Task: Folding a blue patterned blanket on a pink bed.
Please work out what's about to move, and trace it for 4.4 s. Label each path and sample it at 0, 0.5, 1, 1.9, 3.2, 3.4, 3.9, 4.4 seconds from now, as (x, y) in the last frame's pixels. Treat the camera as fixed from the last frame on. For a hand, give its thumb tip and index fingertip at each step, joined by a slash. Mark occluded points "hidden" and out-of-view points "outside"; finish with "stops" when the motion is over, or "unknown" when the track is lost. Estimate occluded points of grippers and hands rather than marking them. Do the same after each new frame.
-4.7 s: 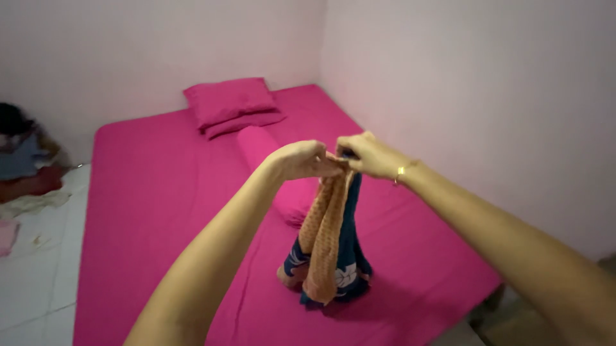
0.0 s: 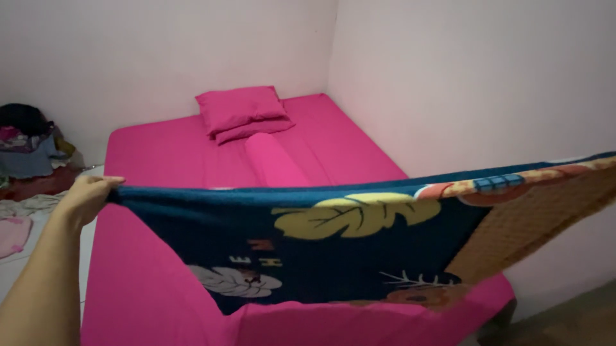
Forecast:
blue patterned blanket: (346, 245) (342, 244) (335, 242) (329, 245) (310, 249) (310, 267) (318, 266) (326, 238)
left hand: (116, 177)/(123, 182) (94, 179)/(93, 177) (63, 173)/(65, 170) (100, 167)/(97, 164) (179, 184)/(181, 180) (206, 201)/(206, 201) (329, 194)/(325, 199) (321, 210)/(315, 182)

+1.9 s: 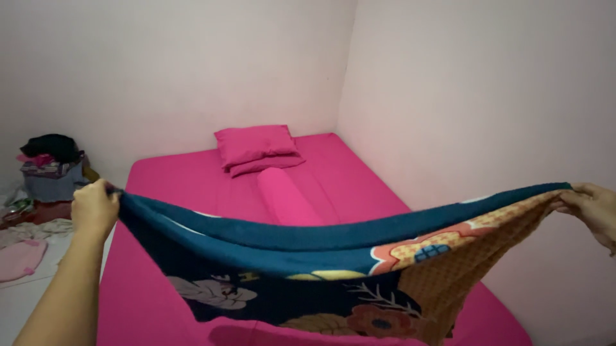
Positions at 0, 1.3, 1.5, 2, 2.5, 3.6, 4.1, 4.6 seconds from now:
blue patterned blanket: (332, 274) (313, 278) (313, 298) (321, 296) (329, 267) (362, 238) (323, 258) (299, 268)
left hand: (119, 191)/(116, 189) (190, 210)/(191, 206) (213, 226)/(214, 227) (334, 223)/(329, 228) (325, 238)/(319, 211) (250, 231)/(249, 222) (195, 203)/(207, 195) (175, 224)/(184, 218)
right hand: (564, 191)/(559, 190) (455, 206)/(450, 208) (423, 211)/(411, 213) (333, 246)/(335, 235) (352, 195)/(348, 192) (456, 135)/(448, 135) (440, 206)/(433, 204) (405, 194)/(397, 194)

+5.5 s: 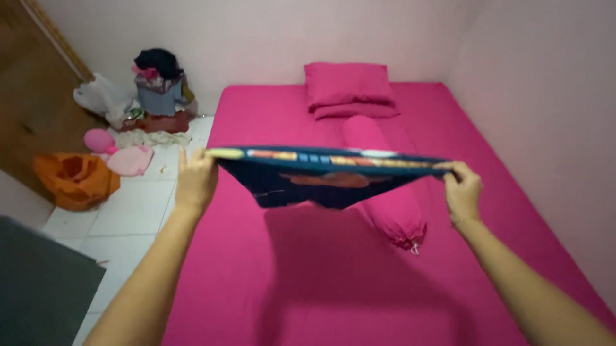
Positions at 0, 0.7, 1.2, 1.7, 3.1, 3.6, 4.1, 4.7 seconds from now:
blue patterned blanket: (322, 175) (311, 278) (312, 268) (314, 260) (298, 254) (209, 260) (115, 221) (121, 129)
left hand: (214, 159)/(214, 158) (228, 315)/(234, 313) (247, 247)/(245, 241) (271, 267)/(260, 275) (196, 245)/(203, 251) (79, 251)/(86, 258) outside/(6, 205) (41, 104)/(53, 109)
right hand: (444, 173)/(436, 168) (411, 307)/(402, 307) (378, 234)/(375, 229) (355, 270)/(368, 271) (397, 249)/(379, 250) (336, 248)/(332, 259) (240, 226)/(233, 237) (201, 140)/(194, 136)

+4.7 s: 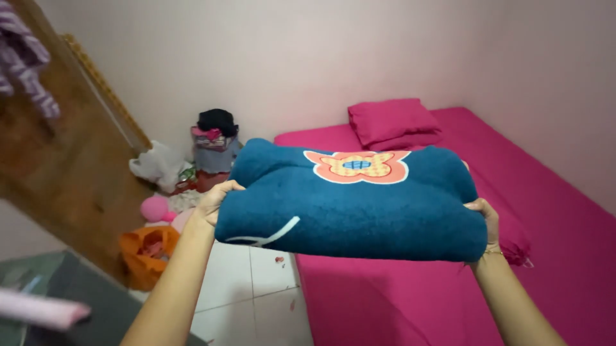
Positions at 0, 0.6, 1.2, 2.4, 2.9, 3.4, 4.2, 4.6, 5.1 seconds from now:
blue patterned blanket: (350, 204) (326, 131) (327, 108) (373, 104) (396, 113) (394, 104) (391, 102) (396, 104) (444, 113)
left hand: (241, 188)/(251, 192) (267, 106)/(270, 113) (291, 90)/(293, 94) (347, 93)/(352, 101) (362, 129)/(362, 132) (372, 112)/(367, 123) (373, 100)/(372, 102) (380, 140)/(376, 140) (390, 158)/(393, 159)
right hand: (468, 205)/(451, 200) (408, 156)/(402, 154) (379, 123)/(377, 128) (416, 124)/(414, 135) (445, 111)/(443, 113) (430, 108)/(430, 122) (416, 117)/(425, 128) (401, 122)/(406, 132) (419, 142)/(419, 149)

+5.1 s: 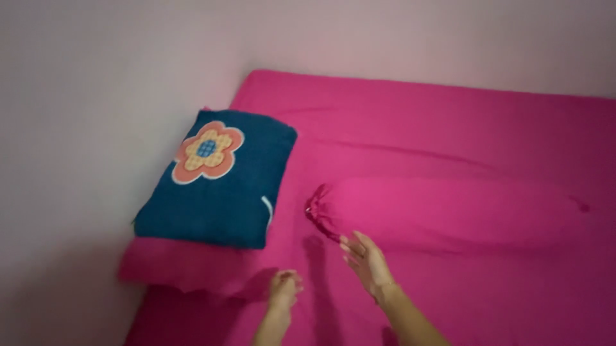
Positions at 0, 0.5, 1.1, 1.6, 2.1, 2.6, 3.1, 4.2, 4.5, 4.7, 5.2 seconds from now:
pink bolster pillow: (448, 213) (448, 213) (441, 222) (446, 227) (445, 208) (454, 214) (465, 226) (451, 218) (456, 216) (456, 218) (465, 213)
left hand: (296, 278)/(297, 271) (341, 220)/(341, 224) (367, 180)/(353, 171) (352, 183)/(342, 196) (349, 189)/(339, 189) (418, 177)/(408, 160) (413, 209)/(401, 185) (364, 187)/(356, 172) (362, 180)/(346, 178) (353, 181)/(338, 180) (344, 178)/(337, 175)
right hand: (360, 236)/(350, 235) (411, 210)/(398, 205) (547, 191)/(550, 174) (574, 200)/(573, 202) (578, 232)/(572, 231) (591, 251)/(591, 247) (486, 190)/(476, 199) (596, 203)/(609, 206) (530, 189)/(546, 170) (515, 182)/(540, 176) (425, 156)/(443, 140)

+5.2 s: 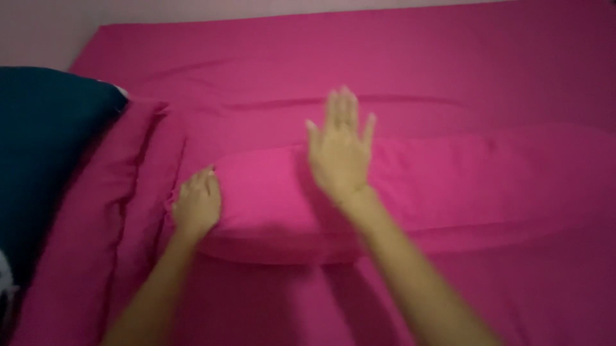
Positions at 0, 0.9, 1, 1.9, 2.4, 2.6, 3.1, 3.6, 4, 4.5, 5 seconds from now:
pink bolster pillow: (395, 194) (381, 190) (386, 187) (429, 211) stops
left hand: (211, 174)/(208, 169) (254, 159)/(239, 143) (247, 157)/(232, 139) (140, 161)/(111, 153) unknown
right hand: (309, 122)/(336, 91) outside outside outside unknown

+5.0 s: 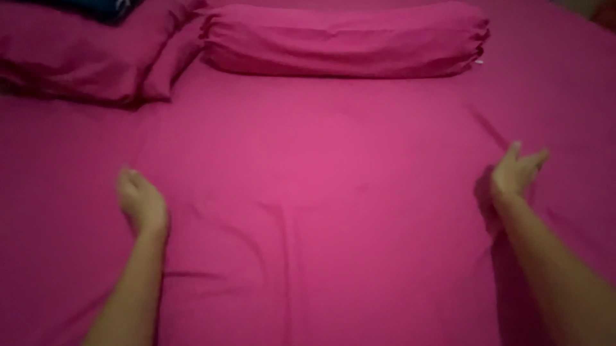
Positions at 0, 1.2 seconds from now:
left hand: (133, 171)/(127, 168) outside
right hand: (511, 144)/(544, 149) (13, 317)/(32, 275)

